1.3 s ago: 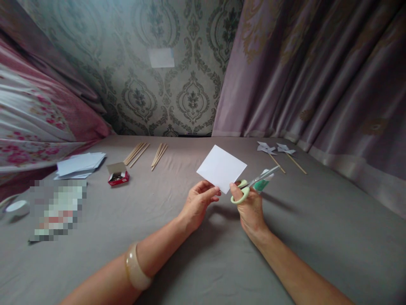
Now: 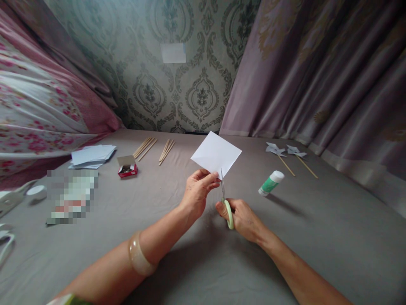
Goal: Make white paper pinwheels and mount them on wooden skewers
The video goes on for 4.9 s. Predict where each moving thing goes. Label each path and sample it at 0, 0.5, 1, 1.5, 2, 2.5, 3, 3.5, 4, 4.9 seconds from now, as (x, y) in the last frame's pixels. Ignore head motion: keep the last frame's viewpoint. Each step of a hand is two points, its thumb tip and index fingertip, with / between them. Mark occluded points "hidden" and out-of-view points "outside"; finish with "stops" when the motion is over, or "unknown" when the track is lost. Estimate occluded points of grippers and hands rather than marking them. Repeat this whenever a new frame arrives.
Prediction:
white paper square: (216, 155) (215, 155) (215, 154) (214, 153) (219, 156) (220, 157) (219, 158) (211, 156) (222, 175) (225, 176)
scissors with pale green handles: (225, 200) (225, 200) (225, 199) (226, 199) (227, 197) (228, 196) (229, 196) (235, 193) (251, 184) (251, 185)
left hand: (220, 174)/(215, 176) (221, 175)/(213, 176) (222, 175)/(214, 176) (222, 174)/(213, 176) (225, 176)/(219, 181) (227, 178)/(220, 183) (226, 178)/(220, 182) (207, 172)/(204, 174) (208, 179)/(208, 179) (212, 175)/(211, 176)
right hand: (214, 205)/(225, 219) (213, 206)/(227, 219) (214, 204)/(227, 219) (215, 203)/(230, 217) (215, 202)/(229, 216) (217, 199)/(230, 216) (217, 200)/(231, 215) (222, 193)/(228, 208) (236, 182)/(237, 189) (237, 185)/(239, 189)

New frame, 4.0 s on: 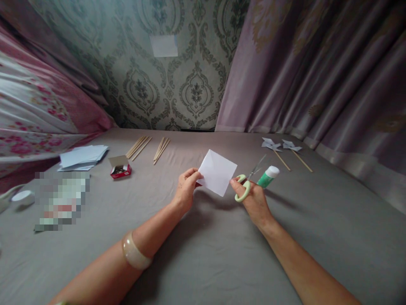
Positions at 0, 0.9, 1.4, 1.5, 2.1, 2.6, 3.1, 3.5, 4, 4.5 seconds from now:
white paper square: (217, 173) (220, 173) (224, 168) (225, 167) (212, 157) (209, 156) stops
scissors with pale green handles: (246, 180) (246, 182) (251, 181) (252, 180) (238, 183) (221, 198) stops
left hand: (203, 177)/(203, 177) (206, 173)/(206, 175) (222, 187)/(219, 186) (223, 188)/(220, 188) (215, 177)/(210, 181) (214, 174)/(209, 178) (215, 174)/(211, 178) (215, 174)/(210, 178) (215, 173)/(210, 177) (214, 174)/(210, 174)
right hand: (231, 180)/(233, 187) (232, 183)/(235, 186) (235, 180)/(236, 185) (236, 180)/(237, 185) (226, 182)/(231, 197) (209, 203)/(221, 217) (209, 204)/(223, 218) (209, 204)/(223, 218) (209, 203)/(225, 217) (209, 202)/(227, 215)

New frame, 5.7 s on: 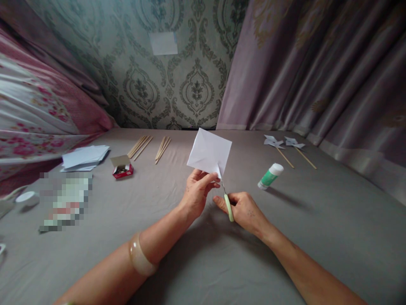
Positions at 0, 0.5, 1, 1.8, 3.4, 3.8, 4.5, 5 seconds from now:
white paper square: (209, 153) (213, 156) (213, 156) (212, 156) (214, 175) (219, 175) (225, 166) (209, 151)
scissors with pale green handles: (225, 195) (226, 194) (226, 193) (226, 193) (247, 180) (249, 180) (252, 180) (225, 196)
left hand: (219, 176)/(214, 171) (220, 177)/(216, 173) (221, 177)/(217, 174) (220, 177)/(216, 174) (201, 172)/(205, 171) (203, 164)/(207, 170) (224, 184)/(222, 182) (214, 169)/(209, 170)
right hand: (213, 201)/(230, 213) (213, 200)/(229, 213) (215, 198)/(230, 212) (214, 198)/(230, 213) (232, 179)/(234, 188) (233, 181)/(240, 189) (237, 177)/(239, 185) (213, 200)/(223, 214)

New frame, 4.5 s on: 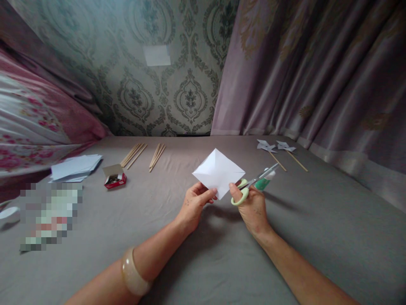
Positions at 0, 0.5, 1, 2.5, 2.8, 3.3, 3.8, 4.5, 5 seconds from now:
white paper square: (219, 173) (202, 159) (204, 160) (203, 159) (202, 158) (207, 161) (208, 162) (206, 164) (204, 164)
scissors with pale green handles: (246, 186) (220, 203) (219, 206) (219, 203) (219, 202) (220, 202) (221, 201) (219, 205) (219, 205)
left hand: (218, 191)/(216, 189) (207, 176)/(203, 177) (209, 178)/(205, 178) (208, 176)/(205, 177) (209, 176)/(205, 177) (214, 180)/(211, 181) (214, 180)/(211, 182) (208, 175)/(206, 176) (208, 175)/(203, 180)
right hand: (230, 183)/(233, 191) (208, 208)/(219, 222) (206, 212)/(222, 225) (207, 211)/(225, 223) (208, 210)/(227, 222) (208, 207)/(225, 221) (208, 207)/(227, 219) (206, 211)/(222, 224) (207, 211)/(223, 222)

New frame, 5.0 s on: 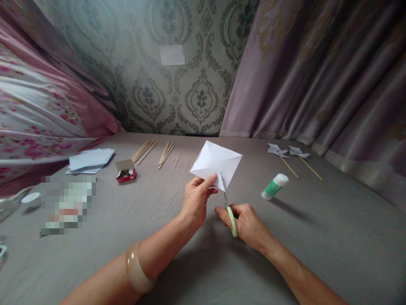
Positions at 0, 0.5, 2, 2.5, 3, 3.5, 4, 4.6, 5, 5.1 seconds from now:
white paper square: (216, 164) (216, 164) (211, 172) (216, 177) (221, 182) (227, 188) (224, 191) (223, 194) stops
scissors with pale green handles: (228, 207) (228, 206) (183, 194) (146, 195) (182, 199) (339, 248) (323, 231) (315, 235) (310, 236) (310, 236)
green and white glue stick: (275, 187) (275, 187) (275, 187) (275, 187) (275, 187) (275, 187) (275, 187) (275, 186) (250, 185) (244, 190)
left hand: (220, 176)/(213, 181) (218, 175)/(213, 181) (210, 180)/(211, 179) unknown
right hand: (215, 212)/(232, 225) (216, 210)/(234, 224) (193, 199)/(212, 203) (148, 205)/(167, 196) (182, 211)/(205, 217) (314, 241)/(352, 268) (314, 227)/(331, 237) (265, 192)/(273, 185) (255, 193)/(252, 184) (250, 191)/(245, 184)

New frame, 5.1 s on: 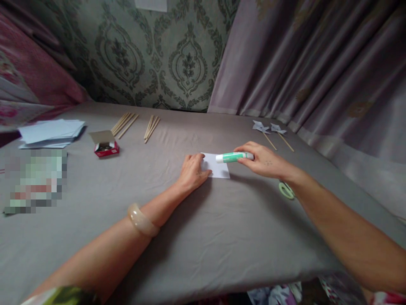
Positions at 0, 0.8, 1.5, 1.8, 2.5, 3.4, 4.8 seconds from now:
green and white glue stick: (233, 157) (217, 156) stops
right hand: (238, 159)/(233, 154) (222, 154)/(215, 150) (220, 154)/(213, 148) (216, 153)/(217, 145) (217, 153)/(215, 146) (214, 153)/(220, 148) (213, 153)/(217, 148)

